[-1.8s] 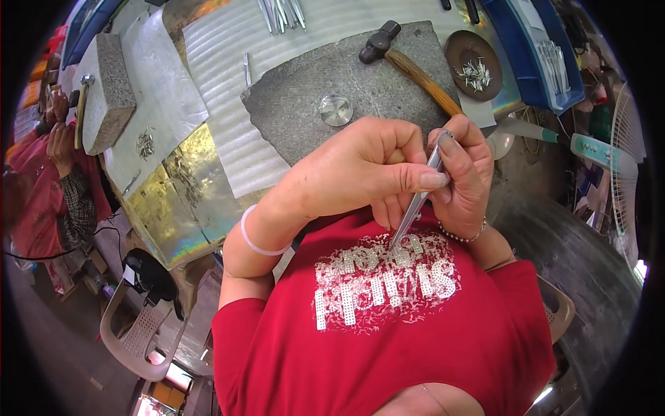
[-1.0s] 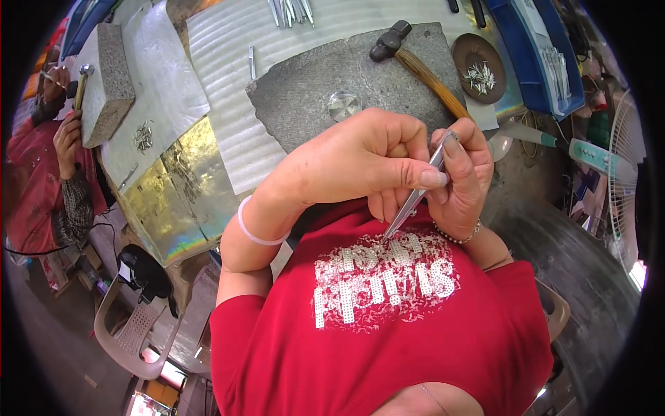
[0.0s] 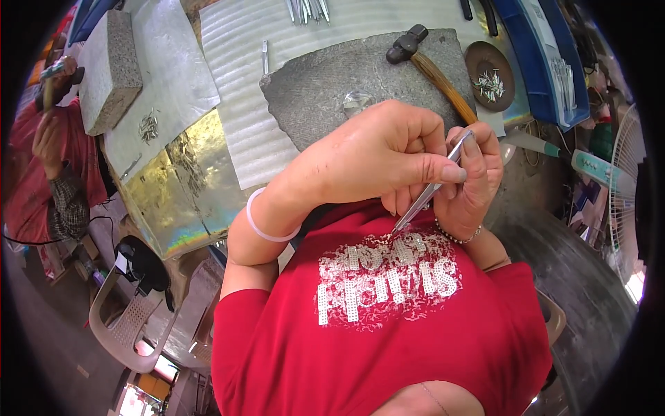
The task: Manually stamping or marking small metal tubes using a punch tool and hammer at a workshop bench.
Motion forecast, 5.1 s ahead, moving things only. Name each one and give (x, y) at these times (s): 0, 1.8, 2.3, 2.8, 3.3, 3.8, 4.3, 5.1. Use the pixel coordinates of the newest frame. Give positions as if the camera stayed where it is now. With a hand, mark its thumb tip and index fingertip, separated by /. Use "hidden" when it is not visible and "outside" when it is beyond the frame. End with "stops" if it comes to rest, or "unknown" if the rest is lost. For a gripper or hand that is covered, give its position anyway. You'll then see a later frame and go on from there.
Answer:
slim silver metal tube: (431, 188) (440, 189) (445, 186) (441, 183) (441, 169) (442, 168) (434, 159) (432, 158)
slim silver metal tube with pointed tip: hidden hidden hidden hidden (445, 167) (448, 166) (441, 158) (437, 156)
left hand: (459, 170)/(430, 172) (468, 161)/(438, 171) (467, 162)/(440, 172) (460, 162)/(437, 165) (453, 172)/(435, 164) (453, 169)/(435, 160) (443, 158)/(429, 150) (439, 152)/(426, 148)
right hand: (467, 134)/(464, 142) (468, 128)/(466, 141) (468, 131)/(467, 141) (459, 127)/(460, 137) (451, 122)/(453, 134) (449, 116)/(451, 131) (434, 107)/(440, 124) (431, 106)/(433, 121)

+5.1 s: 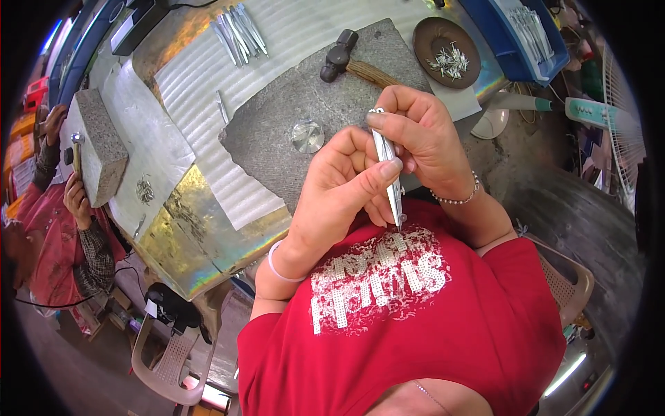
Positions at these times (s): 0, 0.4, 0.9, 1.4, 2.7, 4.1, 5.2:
slim silver metal tube: (387, 168) (382, 179) (375, 195) (373, 192) (374, 195) (317, 168) (329, 132)
slim silver metal tube with pointed tip: (394, 164) (390, 174) (387, 187) (384, 184) (389, 191) outside outside
left hand: (391, 161)/(381, 159) (388, 173)/(380, 168) (387, 191)/(374, 183) (384, 186)/(373, 180) (384, 197)/(367, 197) (340, 192)/(329, 159) (347, 136)/(336, 122)
right hand: (374, 115)/(382, 128) (369, 126)/(379, 140) (372, 138)/(379, 149) (371, 135)/(377, 146) (381, 137)/(362, 129) outside (428, 145)/(425, 128)

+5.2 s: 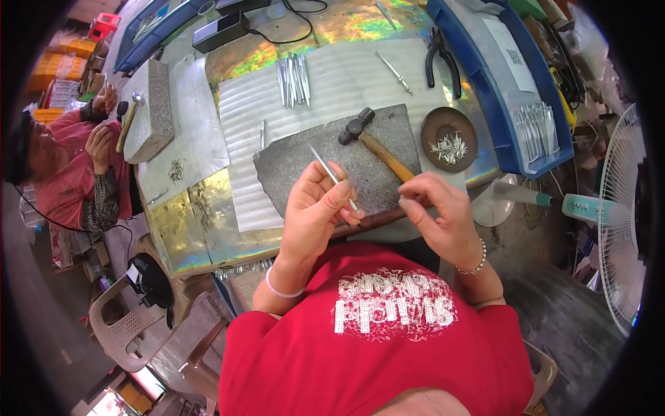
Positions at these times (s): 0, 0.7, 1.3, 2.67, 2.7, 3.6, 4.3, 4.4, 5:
ball-peen hammer with wooden handle: (380, 151) (380, 148) (390, 149) (361, 215) (361, 215) (386, 169) (391, 156) stops
slim silver metal tube: (334, 178) (276, 179) (288, 180) (315, 187) (314, 187) (238, 176) (306, 205) (308, 211) (335, 244)
left hand: (344, 184)/(341, 173) (302, 184)/(301, 179) (313, 184)/(310, 181) (318, 190)/(320, 186) (318, 190)/(320, 186) (279, 193)/(285, 188) (315, 204)/(322, 199) (313, 207)/(325, 201) (338, 254)/(337, 248)
right hand: (403, 207)/(404, 194) (395, 170)/(396, 150) (398, 168)/(400, 152) (366, 247)/(344, 194) (367, 247)/(345, 194) (396, 196)/(387, 161) (339, 204)/(337, 193) (342, 203)/(341, 194) (337, 230)/(338, 228)

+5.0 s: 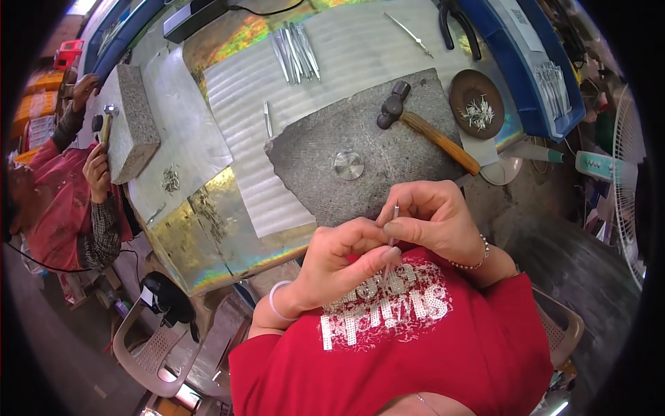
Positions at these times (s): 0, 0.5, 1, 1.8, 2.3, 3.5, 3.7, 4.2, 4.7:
slim silver metal tube: (392, 245) (394, 241) (391, 238) (334, 180) (265, 42) (278, 56) stops
left hand: (389, 252)/(385, 245) (391, 251)/(393, 245) (387, 247)/(397, 233) (298, 186)/(311, 170) (270, 40)/(264, 40) (290, 86)/(274, 57) (285, 87)/(268, 61) (285, 102)/(262, 94) (292, 83)/(268, 84)
right hand: (390, 227)/(388, 224) (388, 222)/(386, 222) (383, 216)/(378, 215) (383, 190)/(375, 162) (395, 172)/(401, 160) stops

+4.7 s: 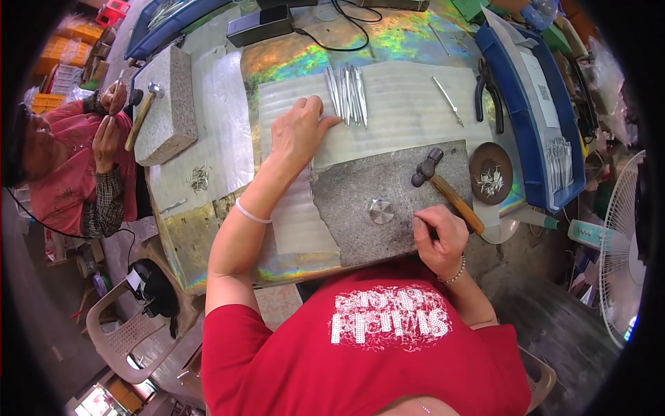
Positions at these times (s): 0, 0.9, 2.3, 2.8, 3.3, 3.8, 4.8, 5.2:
ball-peen hammer with wooden handle: (445, 188) (463, 196) (500, 156) (465, 210) (440, 229) (447, 231) (380, 208) (428, 209)
slim silver metal tube: hidden (296, 144) (327, 218) (357, 222) (379, 231) (370, 242) (323, 217) (336, 215)
left hand: (337, 122)/(316, 116) (298, 156)/(291, 160) (344, 221)/(341, 215) (364, 235)/(370, 225) (378, 236)/(391, 235) (385, 252)/(391, 242) (339, 220)/(342, 215) (360, 219)/(363, 215)
right hand: (415, 217)/(420, 214) (462, 213)/(473, 193) (500, 170)/(505, 167) (448, 234)/(449, 224) (417, 264)/(417, 248) (419, 262)/(422, 248) (382, 225)/(379, 194) (409, 223)/(412, 205)

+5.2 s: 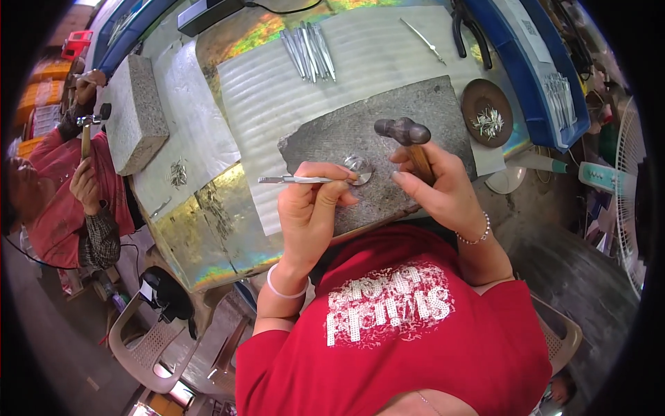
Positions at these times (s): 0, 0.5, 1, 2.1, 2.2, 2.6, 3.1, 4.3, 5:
ball-peen hammer with wooden handle: (418, 158) (417, 160) (418, 163) (391, 254) (403, 266) (428, 291) (415, 304) (414, 129) (425, 135)
slim silver metal tube: (304, 180) (314, 185) (314, 184) (374, 190) (373, 188) (370, 187) (368, 187) (284, 165) (327, 175)
left hand: (339, 181)/(342, 176) (344, 180)/(348, 177) (344, 177)/(348, 176) (360, 190)/(365, 182) (359, 188)/(364, 181) (362, 187)/(365, 180) (360, 184)/(364, 181) (303, 172)/(324, 172) (339, 181)/(346, 164)
right hand: (398, 177)/(398, 157) (396, 183)/(394, 157) (395, 181)/(397, 164) (430, 245)/(427, 202) (441, 258)/(437, 209) (459, 265)/(444, 231) (462, 267)/(442, 236) (439, 154)/(430, 118) (414, 22)/(416, 18)

